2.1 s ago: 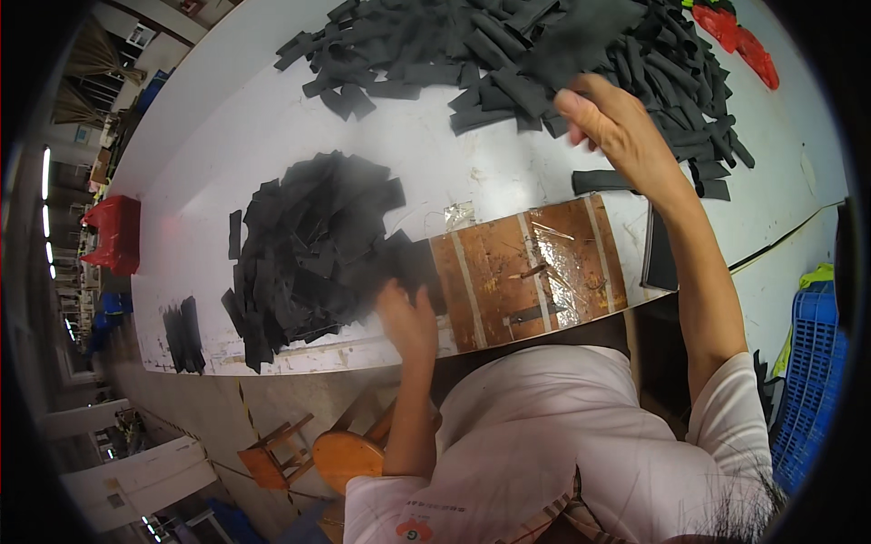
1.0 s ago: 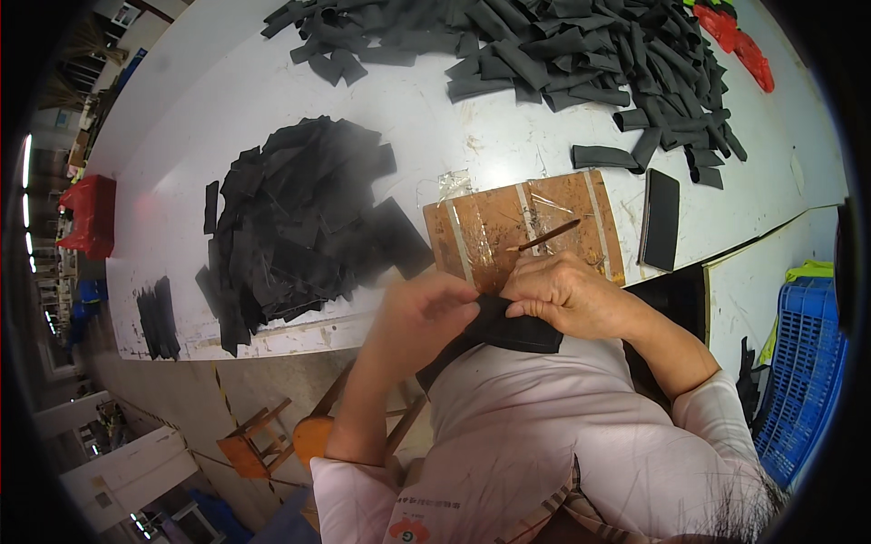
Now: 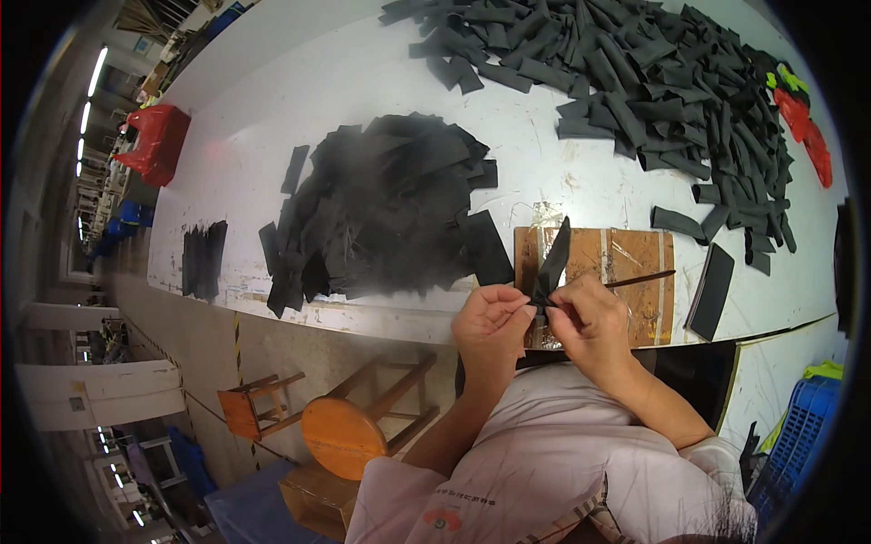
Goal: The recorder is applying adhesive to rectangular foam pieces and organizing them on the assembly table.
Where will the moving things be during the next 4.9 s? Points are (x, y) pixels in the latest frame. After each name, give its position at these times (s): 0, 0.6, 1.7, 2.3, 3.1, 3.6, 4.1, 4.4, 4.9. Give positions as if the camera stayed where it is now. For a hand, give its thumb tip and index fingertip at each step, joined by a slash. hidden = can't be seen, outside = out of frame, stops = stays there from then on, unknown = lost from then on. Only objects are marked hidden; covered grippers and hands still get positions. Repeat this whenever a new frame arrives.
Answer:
dark gray fabric sleeve: (551, 269) (527, 275) (591, 308) (656, 282) (609, 273) (618, 277) (629, 283) (633, 291) (637, 284)
left hand: (528, 305)/(519, 295) (520, 329)/(517, 284) (580, 322)/(581, 306) (614, 275)/(641, 255) (602, 288)/(601, 266) (654, 292)/(649, 285) (639, 289)/(642, 282) (648, 290)/(654, 279) (644, 285)/(645, 266)
right hand: (558, 314)/(558, 301) (538, 319)/(545, 317) (607, 326)/(609, 324) (659, 266)/(656, 283) (615, 298)/(623, 268) (615, 293)/(616, 284) (616, 291)/(615, 276) (623, 292)/(622, 284) (622, 290)/(619, 282)

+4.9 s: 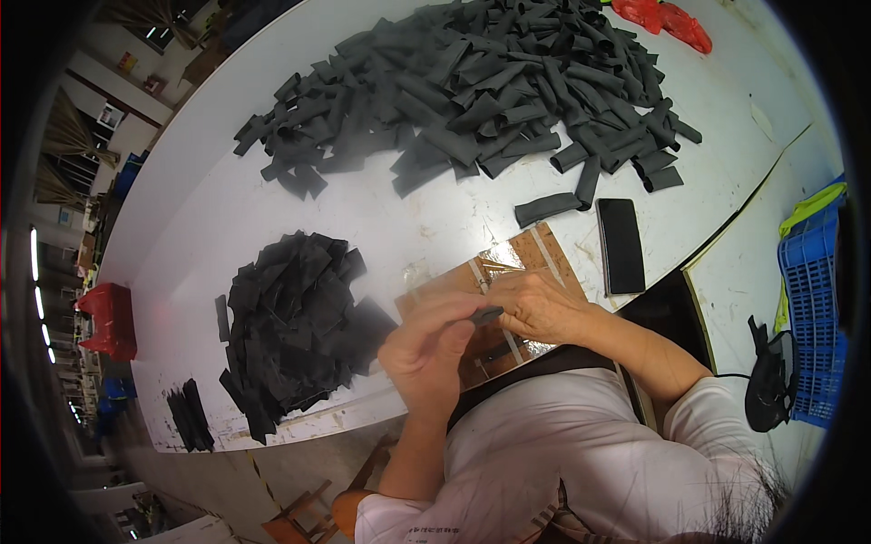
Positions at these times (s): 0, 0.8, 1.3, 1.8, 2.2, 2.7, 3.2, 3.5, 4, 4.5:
dark gray fabric sleeve: (485, 314) (459, 322) (461, 328) (486, 316) (531, 160) hidden hidden hidden hidden hidden
dark gray fabric sleeve: (373, 325) (373, 325) (373, 325) (373, 325) (376, 324) (409, 352) (443, 386) (457, 395) (420, 371) (446, 376)
left hand: (471, 323)/(466, 303) (421, 336)/(427, 319) (459, 326)/(453, 299) (501, 319)/(493, 313) (376, 329)/(353, 327) (401, 358)/(387, 360) (384, 385)/(398, 366) (425, 394)/(432, 388) (440, 389)/(435, 383) (435, 376)/(424, 358)
right hand: (500, 312)/(494, 306) (492, 321)/(498, 312) (497, 325)/(500, 313) (494, 326)/(497, 312) (487, 196)/(511, 175) (445, 384)/(436, 357) (447, 373)/(449, 370) (457, 382)/(462, 374) (451, 397)/(445, 381) (462, 359)/(458, 356)

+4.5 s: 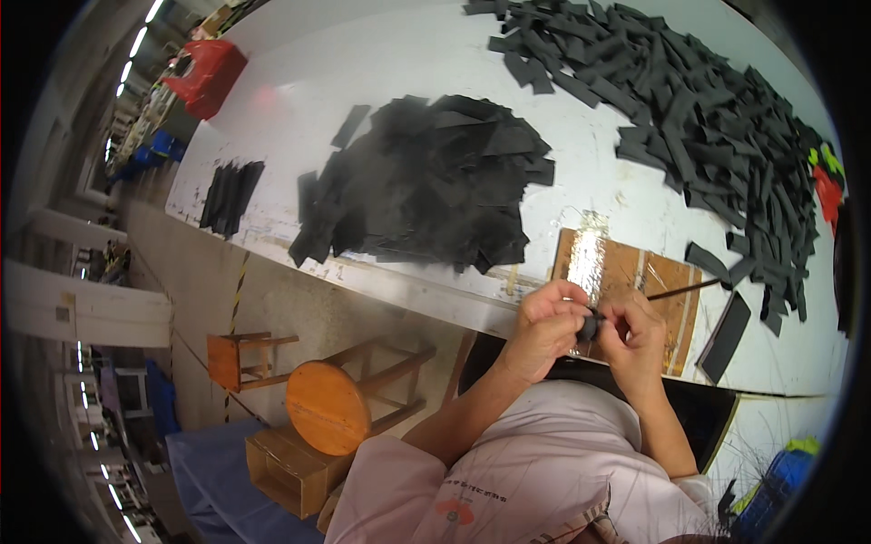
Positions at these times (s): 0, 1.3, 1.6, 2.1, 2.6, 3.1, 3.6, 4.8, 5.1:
dark gray fabric sleeve: (589, 326) (714, 341) (670, 288) (669, 275) (680, 290) (684, 295) (672, 288) hidden hidden
bunch of flat black fabric pieces: hidden hidden hidden hidden hidden hidden hidden (310, 188) (328, 164)
left hand: (579, 319)/(579, 296) (696, 300)/(709, 294) (645, 265)/(668, 254) (662, 281)/(662, 269) (677, 300)/(684, 291) (686, 304)/(691, 284) (663, 263)/(667, 257) (349, 181)/(309, 174) (337, 179)/(330, 170)
right hand: (607, 322)/(607, 317) (715, 301)/(709, 304) (676, 278)/(669, 294) (664, 310)/(679, 279) (664, 309)/(666, 303) (664, 309)/(661, 286) (651, 312)/(653, 308) (706, 248)/(706, 241) (706, 293)/(707, 290)

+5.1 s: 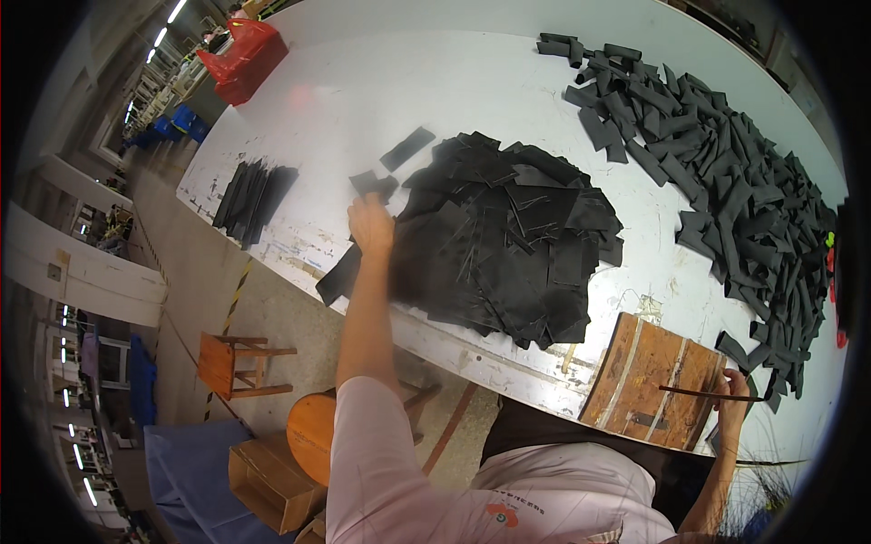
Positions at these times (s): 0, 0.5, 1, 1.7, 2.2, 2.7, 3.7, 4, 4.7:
bunch of flat black fabric pieces: (372, 188) (392, 148) (406, 137) (672, 318) (655, 335) stops
small bunch of black fabric strips: (338, 279) (338, 279) (338, 279) (338, 279) (344, 249) (347, 247) (366, 222) (354, 201) (335, 203)
left hand: (381, 208)/(374, 196) (384, 160)/(379, 152) (398, 147)/(393, 141) (658, 339)/(660, 321) (384, 259)/(369, 238) (353, 262)/(338, 253) (373, 233)/(357, 229) (351, 215)/(341, 213) (343, 221)/(344, 223)
right hand: (724, 377)/(724, 373) (719, 381)/(718, 383) (716, 392)/(714, 394) (713, 376)/(711, 383) (714, 377)/(714, 376) stops

